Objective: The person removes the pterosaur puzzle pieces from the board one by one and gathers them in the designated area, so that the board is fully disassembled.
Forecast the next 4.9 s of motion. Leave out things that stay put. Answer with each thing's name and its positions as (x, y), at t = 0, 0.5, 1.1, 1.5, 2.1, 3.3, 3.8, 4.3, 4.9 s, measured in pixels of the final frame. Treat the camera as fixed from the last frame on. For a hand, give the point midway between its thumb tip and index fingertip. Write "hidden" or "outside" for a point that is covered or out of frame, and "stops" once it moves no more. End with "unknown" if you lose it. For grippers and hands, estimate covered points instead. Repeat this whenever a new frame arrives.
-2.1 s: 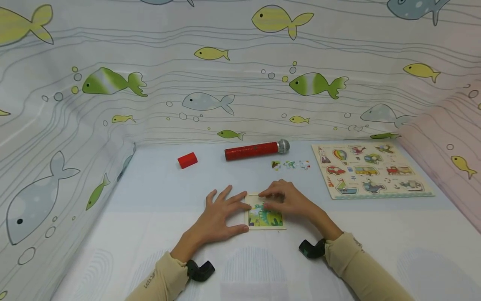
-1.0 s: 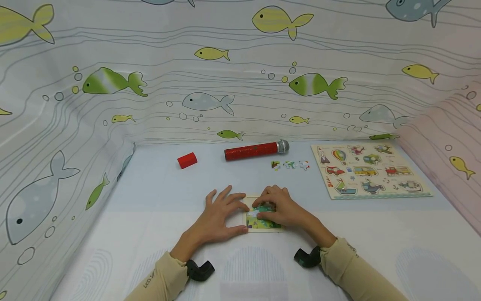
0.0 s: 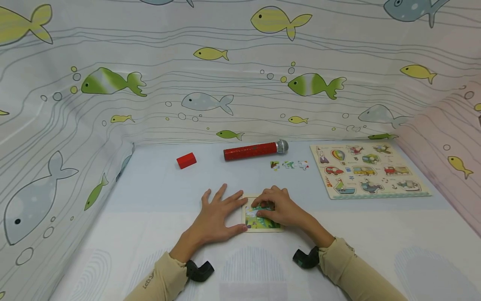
pale blue-green puzzle piece: (251, 213) (251, 213) (251, 213) (251, 212) (251, 213) (264, 192) (275, 187) stops
right hand: (250, 213) (250, 213) (251, 213) (250, 212) (249, 211) (262, 190) (275, 184) (278, 181) (278, 187)

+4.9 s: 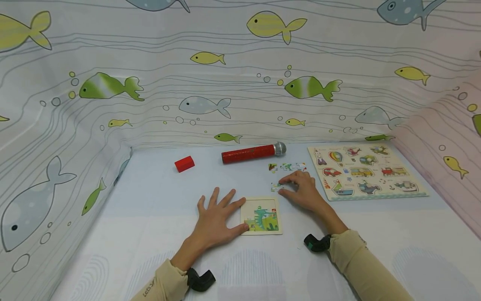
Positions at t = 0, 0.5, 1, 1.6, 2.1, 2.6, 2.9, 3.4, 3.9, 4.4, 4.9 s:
right hand: (276, 189) (274, 184) (274, 181) (274, 180) (274, 177) (270, 190) (262, 205) (257, 212) stops

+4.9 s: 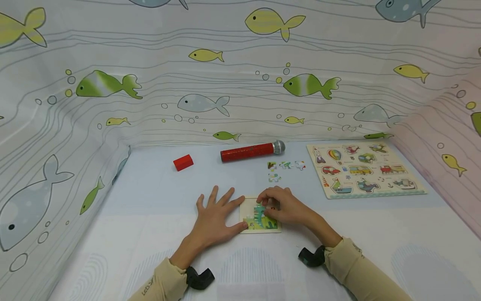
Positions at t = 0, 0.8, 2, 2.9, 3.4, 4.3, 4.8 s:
teal puzzle piece: (259, 212) (258, 210) (289, 186) (290, 185) (290, 184) (289, 179) (288, 177)
right hand: (257, 209) (255, 205) (286, 180) (288, 187) (288, 186) (287, 181) (287, 179)

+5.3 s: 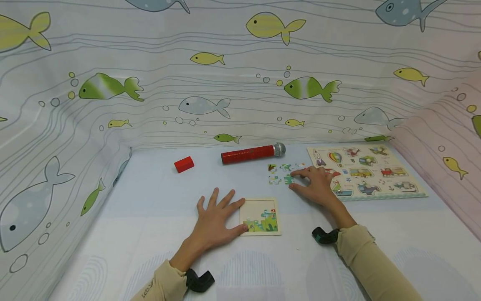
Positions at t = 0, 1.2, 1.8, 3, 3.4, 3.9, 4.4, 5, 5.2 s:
puzzle piece with red spot: (271, 214) (271, 214) (270, 214) (268, 212) (270, 206) (284, 193) (300, 182) stops
right hand: (288, 180) (277, 194) (263, 218) (262, 215) (267, 207) (281, 194) (297, 183) (303, 182) (304, 182)

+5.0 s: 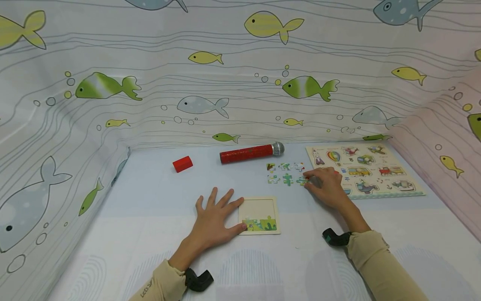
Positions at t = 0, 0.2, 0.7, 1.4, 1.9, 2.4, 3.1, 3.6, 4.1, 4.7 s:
right hand: (301, 181) (302, 181) (303, 180) (303, 178) (303, 177) (302, 173) (268, 197) (250, 220) (246, 222) (246, 222)

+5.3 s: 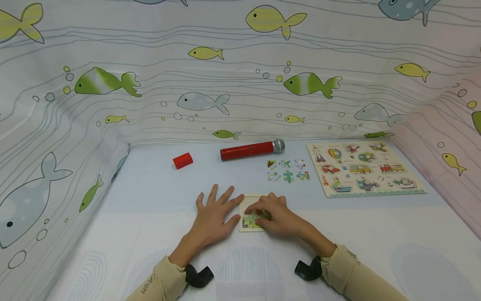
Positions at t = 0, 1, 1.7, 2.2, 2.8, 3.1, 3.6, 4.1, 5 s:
green corner puzzle piece: (248, 222) (248, 222) (270, 191) (278, 190) (277, 190) (276, 190) stops
right hand: (246, 219) (244, 219) (267, 187) (276, 185) (276, 192) (275, 191) (274, 190) (274, 189) (255, 224)

